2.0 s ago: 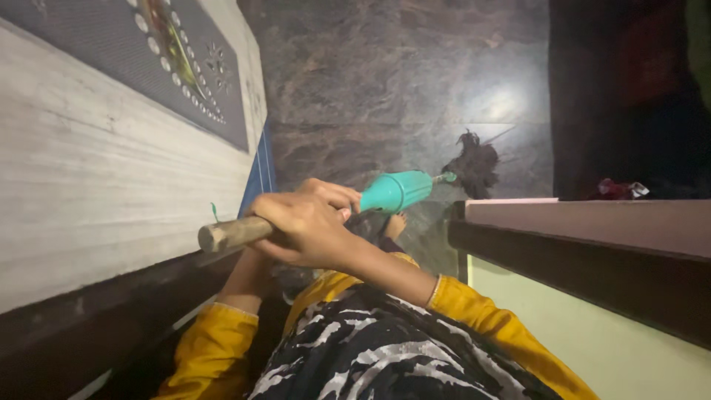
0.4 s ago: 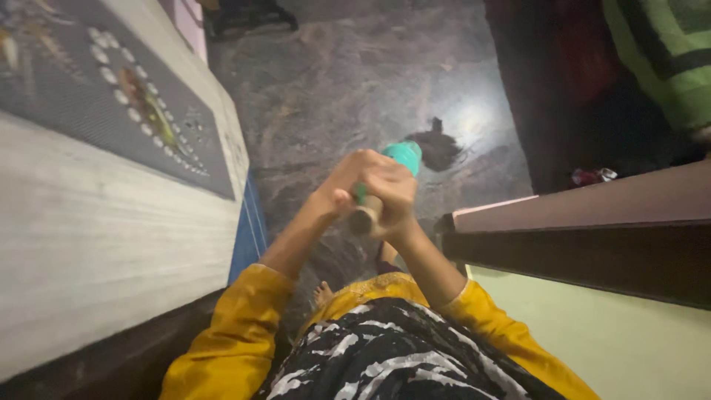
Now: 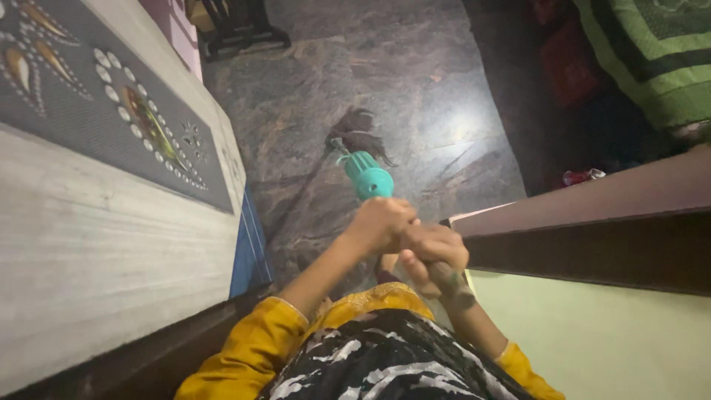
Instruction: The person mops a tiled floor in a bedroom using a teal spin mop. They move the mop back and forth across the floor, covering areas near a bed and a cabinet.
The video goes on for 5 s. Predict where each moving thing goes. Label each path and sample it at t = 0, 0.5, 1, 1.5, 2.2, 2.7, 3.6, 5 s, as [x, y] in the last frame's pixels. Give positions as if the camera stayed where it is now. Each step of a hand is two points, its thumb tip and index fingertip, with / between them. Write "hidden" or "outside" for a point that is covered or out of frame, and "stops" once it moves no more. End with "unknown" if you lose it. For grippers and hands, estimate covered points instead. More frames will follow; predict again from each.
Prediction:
teal spin mop with wooden handle: [372, 181] [385, 104] [386, 107] [407, 229] [395, 154] [351, 149] [408, 286] [414, 310]
left hand: [417, 225]/[405, 223] [411, 153]/[405, 153] [419, 153]/[407, 154] [477, 274]/[458, 258] [449, 182]/[441, 183] [390, 182]/[383, 181] [486, 304]/[472, 299] [480, 322]/[463, 315]
right hand: [406, 250]/[422, 261] [411, 154]/[414, 162] [415, 156]/[421, 164] [511, 293]/[508, 308] [479, 188]/[480, 200] [382, 205]/[396, 205] [538, 379]/[525, 360] [491, 380]/[488, 375]

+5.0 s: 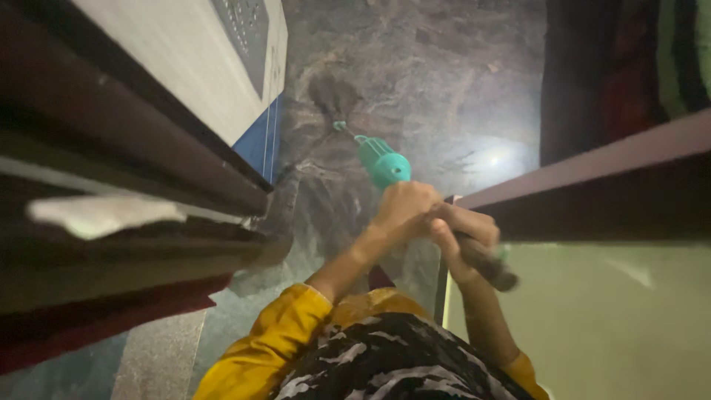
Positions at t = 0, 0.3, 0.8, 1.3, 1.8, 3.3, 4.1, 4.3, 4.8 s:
teal spin mop with wooden handle: [389, 168] [389, 219] [382, 147] [369, 94] [398, 189] [372, 103] [375, 231] [381, 214] [418, 117]
left hand: [444, 216]/[431, 212] [463, 272]/[445, 265] [439, 197]/[428, 196] [412, 131]/[405, 133] [469, 233]/[450, 234] [406, 161]/[395, 159] [400, 283]/[400, 276] [404, 269]/[400, 268] [427, 176]/[426, 172]
right hand: [434, 218]/[433, 222] [475, 300]/[468, 301] [448, 205]/[444, 211] [412, 133]/[410, 143] [478, 247]/[473, 256] [388, 181]/[390, 178] [369, 308]/[380, 327] [372, 289]/[385, 305] [408, 175]/[422, 184]

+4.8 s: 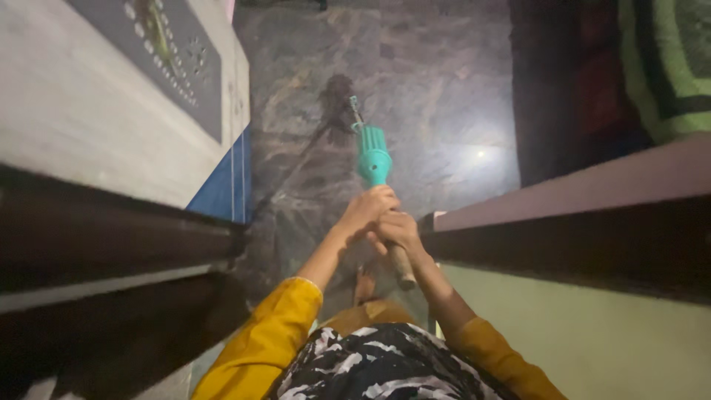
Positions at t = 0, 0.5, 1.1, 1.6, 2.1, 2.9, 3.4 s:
teal spin mop with wooden handle: [374, 163] [375, 157] [356, 294] [370, 258] [409, 141] [413, 288] [425, 259]
left hand: [394, 218]/[393, 212] [390, 206]/[393, 199] [387, 342]/[398, 328] [418, 301]/[403, 304] [420, 190]/[417, 188] [435, 343]/[437, 334] [446, 328]/[444, 315]
right hand: [367, 232]/[383, 240] [370, 221]/[378, 229] [358, 381]/outside [381, 337]/[393, 357] [399, 199]/[407, 205] [420, 378]/[425, 391] [443, 339]/[440, 340]

